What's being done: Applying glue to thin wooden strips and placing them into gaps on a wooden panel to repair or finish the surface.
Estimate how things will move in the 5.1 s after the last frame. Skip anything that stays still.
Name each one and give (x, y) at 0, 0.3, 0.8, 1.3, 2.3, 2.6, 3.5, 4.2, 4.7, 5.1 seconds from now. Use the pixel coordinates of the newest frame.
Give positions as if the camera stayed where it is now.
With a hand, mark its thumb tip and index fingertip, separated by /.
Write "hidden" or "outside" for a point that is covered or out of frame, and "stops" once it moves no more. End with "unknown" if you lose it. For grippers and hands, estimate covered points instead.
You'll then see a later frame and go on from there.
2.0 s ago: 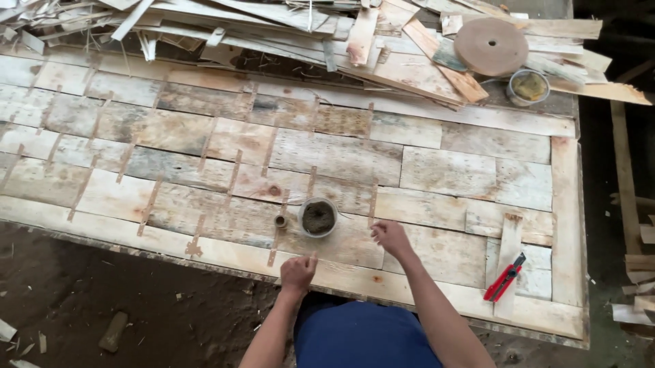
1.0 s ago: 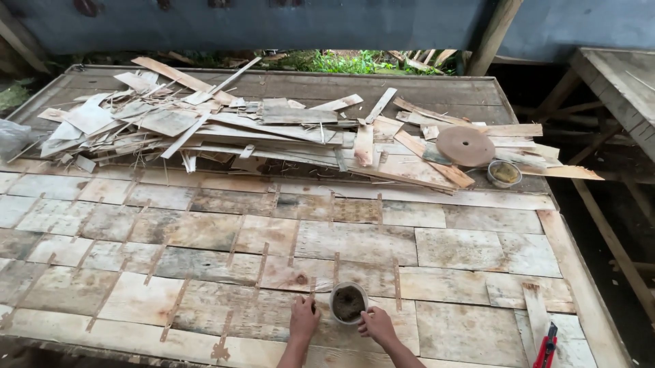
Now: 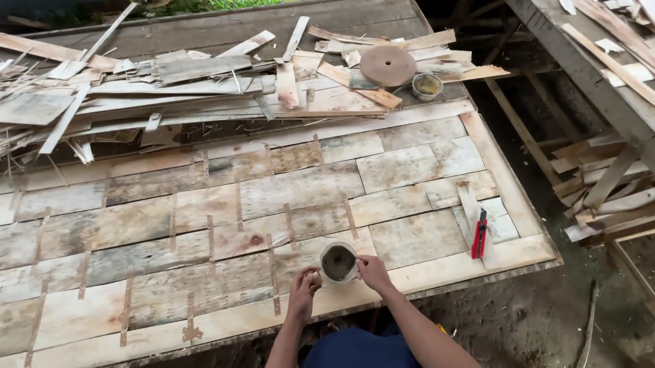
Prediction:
small roll of brown paper tape: (313, 278) (324, 275) (351, 266) (372, 258) (382, 251) (382, 250) (383, 248) (384, 261) (379, 266) (373, 262)
left hand: (311, 273)/(317, 270) (320, 270)/(327, 267) (344, 259)/(352, 251) (386, 266)/(370, 244) (391, 254)/(389, 248) (391, 251)/(391, 249) (387, 246)/(389, 258) (386, 255)/(389, 264) (379, 260)/(385, 269) (375, 256)/(381, 267)
right hand: (357, 260)/(352, 266) (358, 251)/(362, 244) (360, 271)/(353, 249) (376, 263)/(366, 245) (385, 251)/(382, 245) (385, 246)/(384, 242) (385, 243)/(386, 239) (391, 242)/(391, 239) (391, 241)/(391, 238) (391, 233)/(391, 232)

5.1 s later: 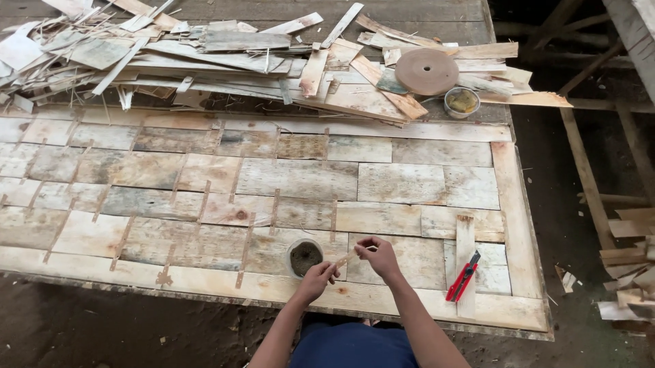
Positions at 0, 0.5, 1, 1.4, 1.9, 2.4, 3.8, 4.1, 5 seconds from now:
small roll of brown paper tape: (331, 270) (314, 254) (311, 239) (314, 233) (311, 234) (310, 238) (309, 237) (307, 238) (312, 235)
strip of brown paper tape: (345, 259) (331, 242) (319, 231) (321, 228) (320, 227) (327, 220) (331, 220) (338, 216) (335, 221)
left hand: (335, 265)/(337, 277) (319, 251)/(321, 262) (312, 234)/(314, 246) (319, 228)/(321, 239) stops
right hand: (355, 246)/(357, 246) (341, 230)/(345, 227) (319, 223)/(318, 227) (317, 225)/(318, 228) (323, 219)/(321, 223) (336, 205)/(338, 204) (338, 208)/(341, 208) (356, 201)/(356, 200) (331, 216)/(334, 216)

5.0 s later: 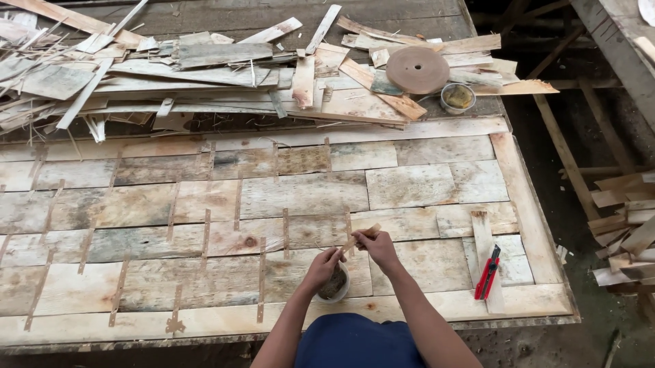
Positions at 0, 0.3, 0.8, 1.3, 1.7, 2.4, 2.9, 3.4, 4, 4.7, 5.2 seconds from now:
left hand: (341, 251)/(345, 261) (341, 253)/(346, 262) (333, 247)/(344, 257) (335, 259)/(342, 251) (345, 259)/(350, 247) (342, 253)/(344, 248) stops
right hand: (355, 232)/(355, 232) (356, 231)/(357, 231) (359, 230)/(360, 230) (361, 228)/(361, 230) (366, 225)/(363, 225) (347, 245)/(347, 246) (349, 242)/(350, 243) (350, 240)/(351, 243) (350, 242)/(350, 241) (354, 237)/(354, 237) (357, 234)/(356, 235)

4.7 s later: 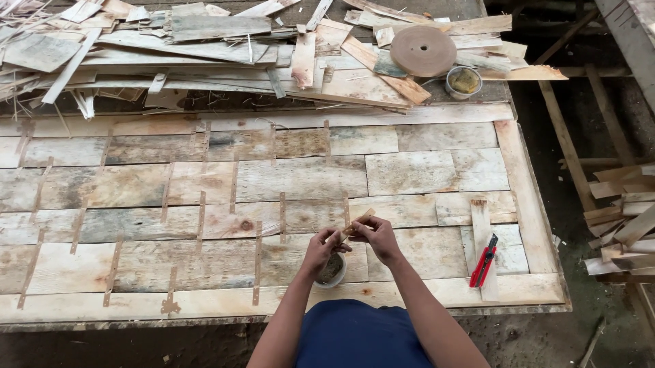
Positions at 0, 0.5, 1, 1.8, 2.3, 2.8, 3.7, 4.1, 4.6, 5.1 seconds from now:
left hand: (339, 231)/(343, 232) (341, 232)/(342, 234) (341, 232)/(329, 219) (346, 234)/(333, 227) (340, 232)/(343, 223) (340, 227)/(347, 233) (336, 229)/(342, 227) stops
right hand: (353, 223)/(352, 222) (355, 220)/(355, 220) (356, 228)/(359, 227) (353, 235)/(364, 229) (348, 227)/(352, 227) (354, 222)/(359, 219) (350, 224)/(353, 219) (342, 231)/(344, 226) (341, 230)/(341, 228) (340, 228)/(340, 229)

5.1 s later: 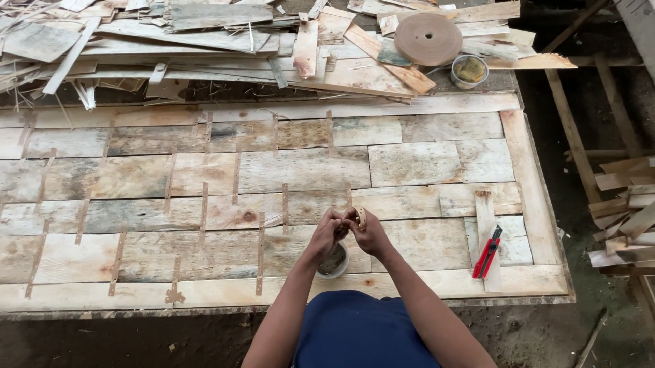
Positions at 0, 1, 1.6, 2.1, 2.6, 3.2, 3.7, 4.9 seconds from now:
clear plastic cup with dark sponge: (331, 259) (331, 259) (331, 259) (331, 259) (330, 254) (343, 240) stops
small roll of brown paper tape: (340, 229) (332, 225) (287, 226) (282, 241) stops
strip of brown paper tape: (360, 216) (382, 207) (383, 217) (372, 211) (364, 217) (356, 219) (326, 231) (320, 238)
left hand: (341, 220)/(342, 219) (325, 217)/(335, 219) (300, 229)/(291, 219) (310, 249)/(304, 244) (312, 257)/(310, 253) (315, 251)/(315, 244) (315, 258)/(320, 255) (355, 272)/(348, 242)
right hand: (342, 220)/(342, 220) (361, 211)/(365, 207) (366, 222)/(375, 217) (362, 216)/(364, 217) (367, 226)/(371, 221) (354, 216)/(358, 214) (330, 232)/(335, 226) (354, 239)/(353, 239)

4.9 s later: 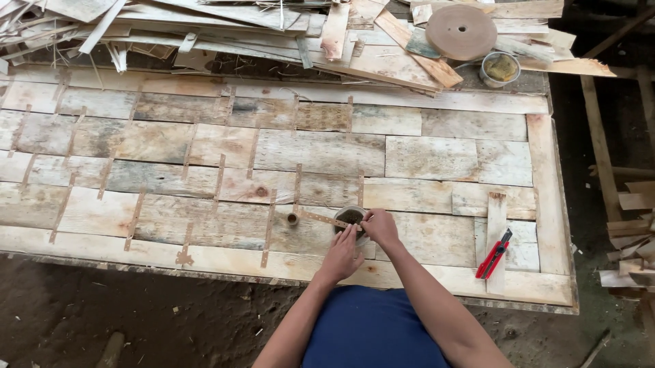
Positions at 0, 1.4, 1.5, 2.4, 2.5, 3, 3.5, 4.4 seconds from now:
strip of brown paper tape: (330, 220) (329, 217) (329, 216) (355, 227) (356, 228) (366, 227) (371, 223) (414, 195)
left hand: (361, 257)/(356, 227) (365, 259)/(360, 226) (366, 258)/(360, 226) (364, 251)/(355, 223) (364, 251)/(355, 223) (364, 250)/(355, 224) (365, 250)/(355, 224) (340, 243)/(344, 232)
right hand: (363, 225)/(362, 225) (361, 226)/(360, 236) (363, 226)/(360, 237) (372, 231)/(372, 233) (375, 230)/(374, 233) (383, 225)/(382, 227) (393, 214)/(392, 217) (418, 194)/(415, 200)

